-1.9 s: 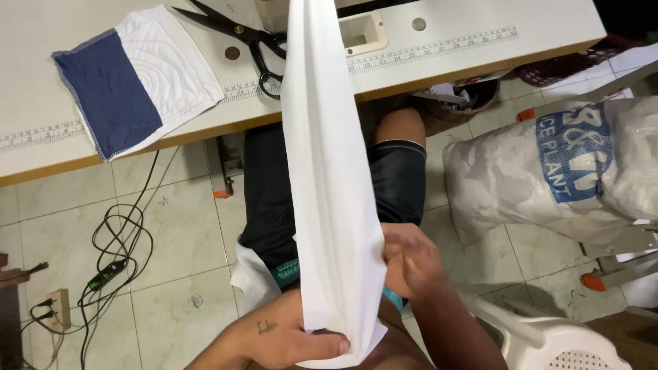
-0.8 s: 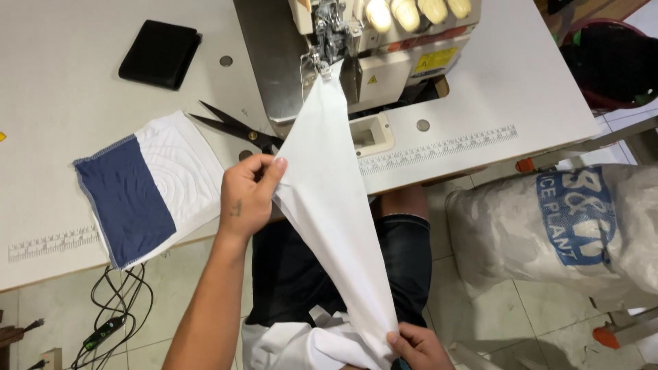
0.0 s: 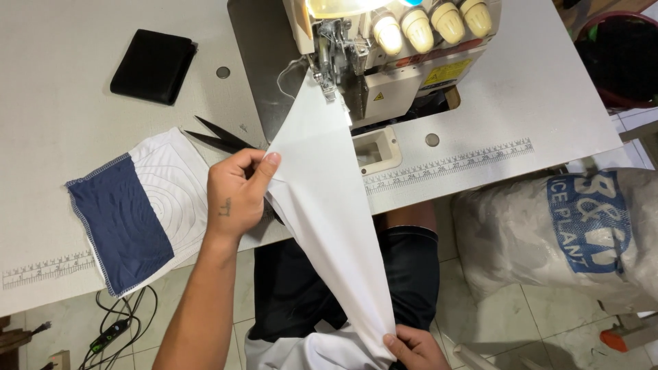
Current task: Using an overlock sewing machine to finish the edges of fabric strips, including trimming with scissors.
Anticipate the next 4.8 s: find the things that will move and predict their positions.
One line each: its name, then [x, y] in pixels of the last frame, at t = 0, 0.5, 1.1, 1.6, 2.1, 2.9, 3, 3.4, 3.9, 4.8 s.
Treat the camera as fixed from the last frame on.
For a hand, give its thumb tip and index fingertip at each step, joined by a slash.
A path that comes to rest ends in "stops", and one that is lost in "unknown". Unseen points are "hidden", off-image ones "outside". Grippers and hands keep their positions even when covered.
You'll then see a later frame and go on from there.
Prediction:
white fabric strip: [331, 211] [330, 196] [317, 168] [301, 146] [297, 129] [300, 137] [302, 137] [311, 140] [303, 137] [288, 121]
left hand: [274, 156]/[276, 169] [262, 120]/[259, 133] [239, 35]/[232, 58] [222, 7]/[195, 18] outside [294, 174]/[261, 156] [310, 182]/[284, 171] [304, 214]/[301, 227] [287, 170]/[286, 177] [255, 116]/[251, 124]
right hand: [385, 334]/[380, 346] [382, 310]/[378, 326] [366, 254]/[381, 278] [350, 219]/[363, 246] [348, 191]/[341, 208] [344, 178]/[339, 176] [351, 190]/[347, 188] [357, 224]/[352, 232] [356, 196]/[352, 207] [352, 156]/[349, 161]

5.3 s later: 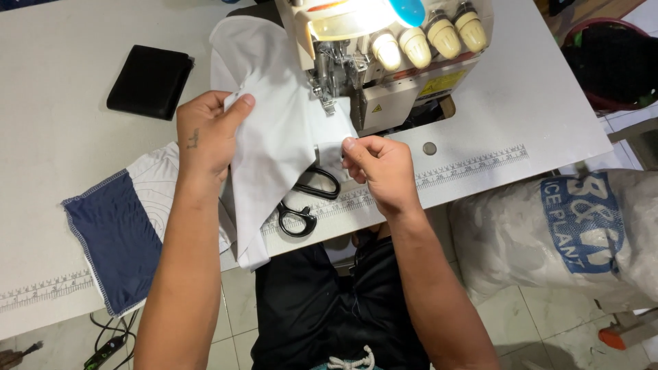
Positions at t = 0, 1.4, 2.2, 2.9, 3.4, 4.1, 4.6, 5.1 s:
white fabric strip: [276, 128] [234, 151] [246, 174] [348, 258] [364, 196] [372, 179] [361, 185] [351, 188]
black tailor's scissors: [300, 193] [291, 211] [377, 207] [389, 180] stops
left hand: [247, 94]/[243, 101] [191, 112]/[198, 113] [238, 194]/[250, 188] [353, 291]/[365, 274] [319, 241]/[325, 256] [339, 238]/[335, 260] [344, 228]/[344, 248] [347, 196]/[339, 186]
right hand: [344, 139]/[343, 152] [292, 222]/[300, 193] [420, 252]/[415, 224] [352, 204]/[342, 215] [410, 186]/[410, 170] [418, 154]/[421, 143] [413, 170]/[416, 149] [383, 201]/[386, 179]

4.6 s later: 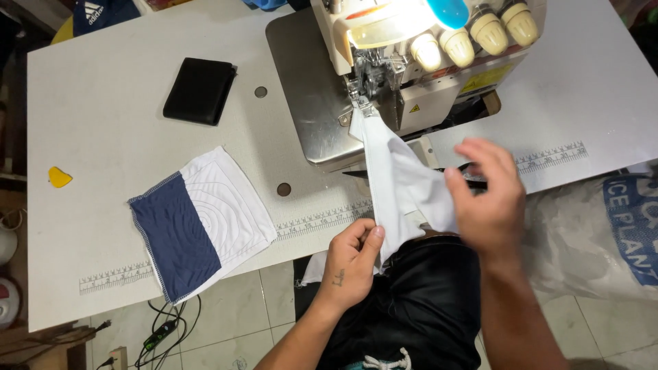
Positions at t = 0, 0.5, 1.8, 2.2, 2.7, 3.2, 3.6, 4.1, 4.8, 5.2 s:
white fabric strip: [399, 185] [388, 188] [387, 198] [388, 202] [396, 212] [414, 198] [417, 193] [406, 171] [390, 147] [383, 149]
left hand: [381, 228]/[380, 248] [384, 196]/[375, 186] [369, 128]/[351, 104] [368, 143]/[341, 103] [401, 222]/[401, 214] [393, 258]/[392, 246] [397, 255]/[389, 276] [389, 235]/[392, 263] [401, 204]/[399, 233] [408, 208]/[403, 235]
right hand: [454, 170]/[458, 147] [422, 201]/[425, 179] [393, 136]/[393, 103] [412, 145]/[423, 115] [418, 166]/[390, 149] [453, 184]/[449, 162] [455, 189]/[456, 164] [450, 167]/[456, 149] [447, 129]/[452, 113] [443, 148]/[449, 130]

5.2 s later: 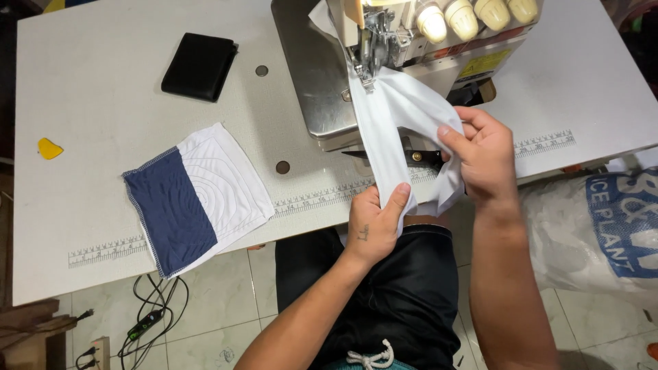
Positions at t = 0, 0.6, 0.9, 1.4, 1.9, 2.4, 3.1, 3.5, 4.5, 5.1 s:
white fabric strip: [382, 128] [393, 136] [393, 141] [388, 140] [384, 133] [379, 121] [375, 110] [365, 97] [326, 24] [308, 8]
wide white fabric piece: hidden hidden hidden hidden hidden hidden hidden [424, 130] [412, 139] [394, 128]
left hand: [405, 185]/[399, 212] [410, 184]/[407, 210] [411, 187]/[408, 212] [406, 188]/[408, 220] [403, 190]/[406, 223] [402, 188]/[403, 218] [407, 162]/[413, 196] [390, 146]/[403, 166] [318, 16]/outside [314, 39]/[315, 20]
right hand: [440, 129]/[446, 113] [422, 151]/[429, 121] [416, 162]/[430, 120] [403, 165]/[401, 146] [400, 165]/[396, 154] [394, 164]/[392, 154] [403, 161]/[405, 141] [415, 149]/[424, 123] [404, 170]/[409, 154] [380, 141]/[405, 113]

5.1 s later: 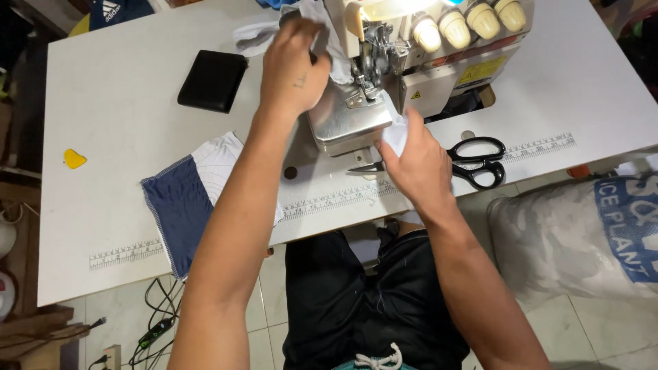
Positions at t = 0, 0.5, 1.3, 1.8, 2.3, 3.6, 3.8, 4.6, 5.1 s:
white fabric strip: [314, 23] [300, 51] [300, 46] [316, 68] [268, 134] [204, 120] [206, 126] [212, 132] [187, 162]
black tailor's scissors: [437, 164] [437, 164] [421, 163] [427, 163] [428, 174] [403, 146] [398, 143] [386, 133] [382, 130]
wide white fabric piece: [396, 132] [576, 114] [152, 135] [171, 155] stops
left hand: [320, 51]/[320, 33] [299, 64]/[300, 63] [132, 115]/[38, 39] [323, 67]/[309, 67] [238, 156]/[238, 152] [93, 157]/[118, 143] [100, 158]/[123, 149] [113, 168]/[134, 161] [104, 181]/[115, 169]
right hand: [383, 144]/[407, 118] [640, 77]/outside [422, 155]/[419, 143] [421, 168]/[414, 159] [487, 204]/[485, 187] [441, 173]/[434, 186] [435, 168]/[423, 188] [403, 163]/[422, 175] [389, 156]/[416, 167]

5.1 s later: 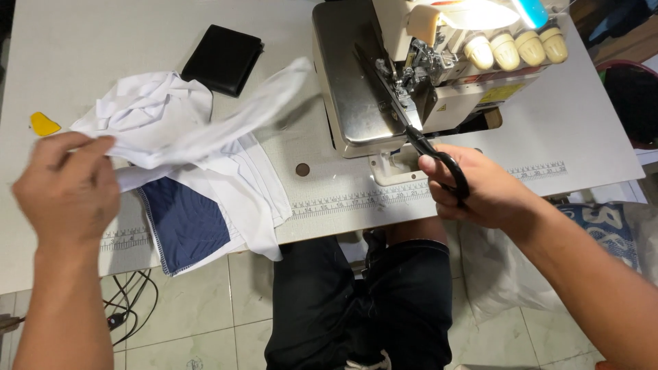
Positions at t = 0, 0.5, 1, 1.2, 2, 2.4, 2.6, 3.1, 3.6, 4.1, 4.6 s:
white fabric strip: [195, 142] [227, 257] [370, 261] [386, 227] [420, 147] [419, 136] [416, 139] [417, 133] [414, 138] [411, 135] [409, 136]
black tailor's scissors: [414, 134] [283, 146] [265, 144] stops
left hand: [93, 152]/[110, 139] [243, 270]/[245, 269] [378, 292]/[379, 287] [407, 272]/[405, 266] [436, 180]/[443, 178] [415, 132]/[413, 102] [406, 123]/[405, 104] [404, 101]/[400, 90] [404, 120]/[399, 98] [402, 117]/[396, 97] [403, 125]/[394, 90]
right hand: [424, 160]/[445, 174] [310, 194]/[319, 178] [408, 189]/[399, 217] [399, 237]/[395, 237] [441, 155]/[444, 139] [428, 132]/[426, 121] [424, 125]/[416, 110] [434, 114]/[415, 96] [425, 120]/[420, 98] [409, 168]/[399, 182] [417, 194]/[402, 202]

